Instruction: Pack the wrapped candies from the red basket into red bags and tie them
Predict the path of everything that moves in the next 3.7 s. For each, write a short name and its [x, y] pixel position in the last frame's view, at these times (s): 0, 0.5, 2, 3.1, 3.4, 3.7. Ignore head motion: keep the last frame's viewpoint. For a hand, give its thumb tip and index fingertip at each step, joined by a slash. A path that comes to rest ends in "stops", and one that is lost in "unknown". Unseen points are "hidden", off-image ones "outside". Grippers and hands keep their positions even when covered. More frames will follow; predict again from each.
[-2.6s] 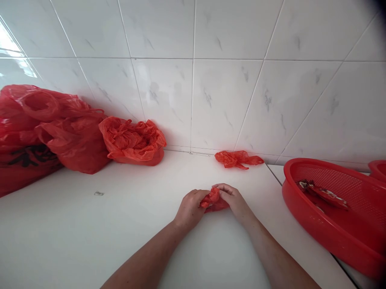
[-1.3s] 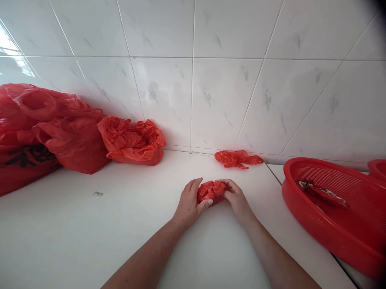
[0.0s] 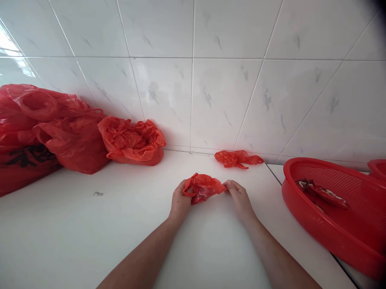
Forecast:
small knotted red bag of candies: [203, 188] [203, 190] [207, 194] [207, 194] [206, 193] [204, 196]
red plastic bag with handles: [235, 159] [235, 159] [229, 160] stops
right hand: [228, 181]/[224, 190] [223, 181]/[223, 190] [226, 172]/[227, 165] [223, 173]/[228, 164] [223, 173]/[227, 164] [218, 178]/[221, 170]

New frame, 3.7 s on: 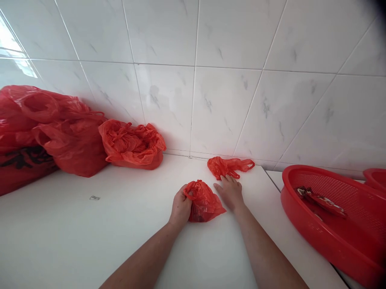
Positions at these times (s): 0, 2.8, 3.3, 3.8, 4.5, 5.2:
red plastic bag with handles: [227, 167] [232, 180] [233, 180] [231, 179] [216, 171] [203, 174]
right hand: [217, 183]/[221, 175] [227, 196]/[224, 197] [226, 196]/[223, 196] [239, 190]/[242, 181] [240, 188]/[236, 185] [233, 182]/[224, 179]

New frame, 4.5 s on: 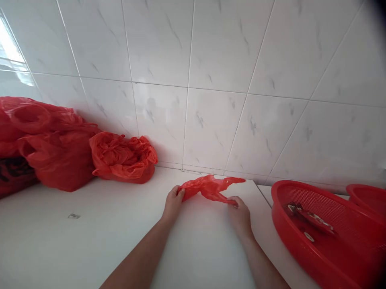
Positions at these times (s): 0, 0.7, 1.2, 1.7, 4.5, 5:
red plastic bag with handles: [206, 187] [194, 190] [207, 192] [207, 189] [198, 219] [196, 233]
left hand: [186, 190]/[187, 193] [174, 184]/[184, 184] [187, 191]/[188, 194] [211, 215]/[222, 212] [178, 221]/[183, 222] [185, 232]/[196, 229]
right hand: [231, 205]/[228, 201] [224, 199]/[216, 195] [226, 200]/[228, 198] unknown

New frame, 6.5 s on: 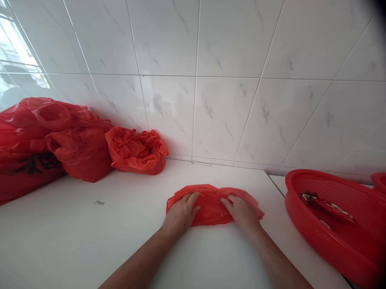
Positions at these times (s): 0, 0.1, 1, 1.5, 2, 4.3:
red plastic bag with handles: [211, 205] [211, 205] [217, 199] [212, 205] [216, 209] [216, 208]
left hand: [195, 207]/[198, 198] [195, 207]/[198, 190] [190, 198]/[190, 197] [183, 190]/[181, 200] [181, 189]/[181, 197] [180, 187]/[181, 195]
right hand: [224, 199]/[228, 210] [224, 201]/[228, 209] [227, 198]/[224, 184] [229, 196]/[221, 195] [324, 229]/[327, 209] unknown

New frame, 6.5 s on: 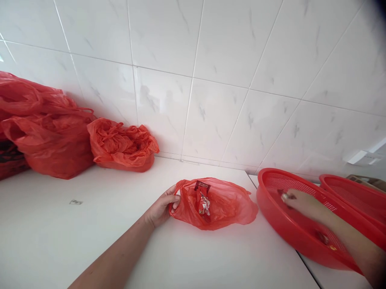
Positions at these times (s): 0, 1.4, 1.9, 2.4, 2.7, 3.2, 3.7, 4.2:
red plastic bag with handles: [214, 205] [213, 204] [213, 204] [209, 205] [206, 205] [211, 204] [222, 195] [236, 202]
long red and white candy packet: [203, 199] [203, 199] [203, 199] [203, 199] [203, 199] [203, 199] [209, 188] hidden
small red candy with white label: [285, 197] [220, 206] [220, 206] [220, 206] [220, 206] [220, 206] hidden hidden
small dark red wrapped candy: hidden hidden hidden [219, 200] [209, 196] [209, 196] hidden hidden
left hand: [180, 198]/[188, 184] [180, 199]/[188, 184] [181, 199]/[188, 184] [181, 198]/[188, 184] [181, 197]/[187, 185] [180, 196]/[184, 190] [179, 162]/[177, 162] [206, 145]/[201, 124]

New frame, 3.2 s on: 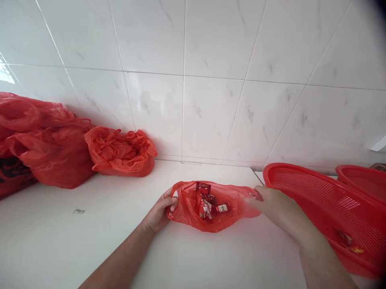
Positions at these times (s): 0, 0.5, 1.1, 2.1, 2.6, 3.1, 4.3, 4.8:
red plastic bag with handles: [211, 206] [220, 198] [231, 207] [233, 208] [208, 208] [205, 194] [211, 198] [207, 202]
long red and white candy packet: [204, 201] [207, 190] hidden hidden [194, 206] hidden hidden hidden
left hand: [178, 200]/[183, 194] [171, 166]/[170, 165] [192, 146]/[185, 123] [213, 216]/[210, 195] [188, 193]/[186, 194] [179, 188]/[179, 190] [185, 190]/[187, 180] [180, 187]/[187, 189]
right hand: [249, 197]/[255, 201] [272, 170]/[266, 174] [293, 171]/[300, 151] unknown

